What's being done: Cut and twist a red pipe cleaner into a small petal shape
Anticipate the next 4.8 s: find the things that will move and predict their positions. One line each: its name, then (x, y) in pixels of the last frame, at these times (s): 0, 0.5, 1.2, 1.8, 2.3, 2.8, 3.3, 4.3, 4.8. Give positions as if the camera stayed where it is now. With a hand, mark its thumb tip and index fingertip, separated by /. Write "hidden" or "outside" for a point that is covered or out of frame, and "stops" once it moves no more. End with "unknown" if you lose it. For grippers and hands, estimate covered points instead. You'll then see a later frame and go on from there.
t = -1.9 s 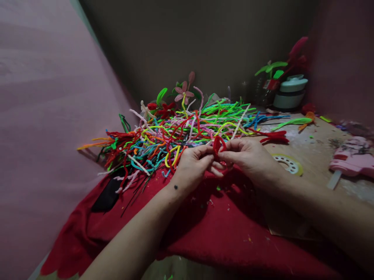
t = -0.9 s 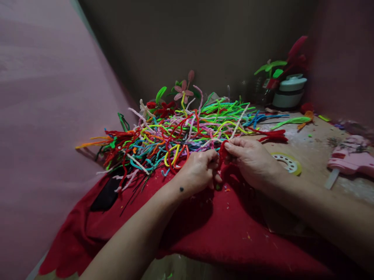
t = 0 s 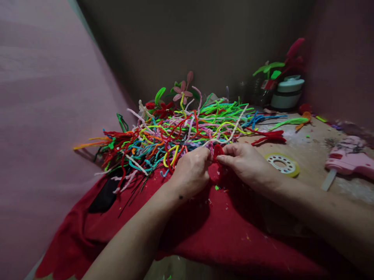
small red pipe cleaner petal: (218, 153) (213, 152) (212, 155) (213, 156) (213, 155) (215, 157) (214, 157) (213, 161) (219, 147)
left hand: (207, 161)/(209, 167) (217, 160)/(210, 159) (217, 159)/(212, 156) (218, 153)/(215, 159) (218, 153)/(215, 159) (220, 155)/(219, 160) (217, 156)/(215, 158) (218, 153)/(210, 161) (223, 160)/(215, 163)
right hand: (217, 159)/(221, 164) (209, 160)/(219, 166) (213, 166)/(216, 172) (213, 162)/(215, 170) (219, 157)/(221, 166) (221, 160)/(221, 165) (220, 164)/(216, 168) (210, 170)/(217, 175) (214, 154)/(219, 160)

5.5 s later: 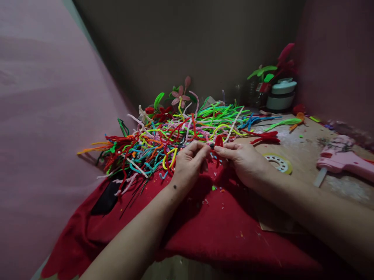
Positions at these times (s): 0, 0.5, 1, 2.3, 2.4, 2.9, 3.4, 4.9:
small red pipe cleaner petal: (219, 144) (216, 143) (215, 143) (214, 151) (215, 148) (209, 148) (213, 149) (220, 147)
left hand: (211, 147)/(209, 154) (219, 154)/(214, 152) (216, 154)/(214, 154) (215, 158)/(212, 161) (216, 158)/(211, 161) (211, 155)/(207, 159) (213, 161)/(211, 161) (213, 159)/(220, 160)
right hand: (213, 147)/(221, 156) (214, 147)/(217, 157) (213, 149)/(220, 155) (213, 153)/(210, 156) (214, 151)/(211, 156) (211, 154)/(215, 161) (210, 154)/(213, 160) (214, 156)/(217, 159)

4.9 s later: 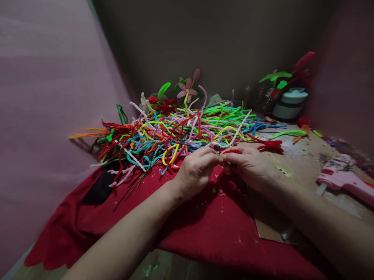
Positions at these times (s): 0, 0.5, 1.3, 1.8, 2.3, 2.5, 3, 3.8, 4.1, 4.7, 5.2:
small red pipe cleaner petal: (231, 152) (228, 157) (229, 155) (229, 151) (225, 145) (216, 131) (274, 140) stops
left hand: (221, 163)/(227, 165) (219, 166)/(216, 169) (218, 157)/(221, 172) (218, 163)/(214, 176) (218, 155)/(218, 166) (214, 139)/(212, 148) (262, 139)/(257, 143) (178, 121)/(178, 126) (192, 132)/(194, 133) (182, 128)/(182, 126) (169, 114)/(167, 118)
right hand: (221, 159)/(224, 163) (220, 160)/(219, 164) (218, 159)/(219, 163) (219, 154)/(217, 159) (235, 138)/(224, 144) (222, 153)/(226, 166) (211, 183)/(209, 187) (209, 187)/(219, 196) (209, 187)/(221, 195) stops

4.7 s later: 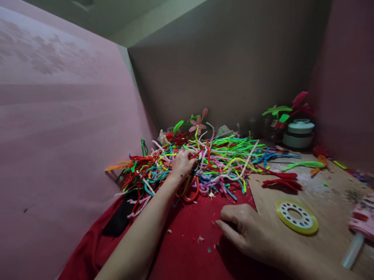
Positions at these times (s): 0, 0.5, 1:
left hand: (194, 159)/(194, 158) (183, 149)/(181, 152) (183, 151)/(180, 152)

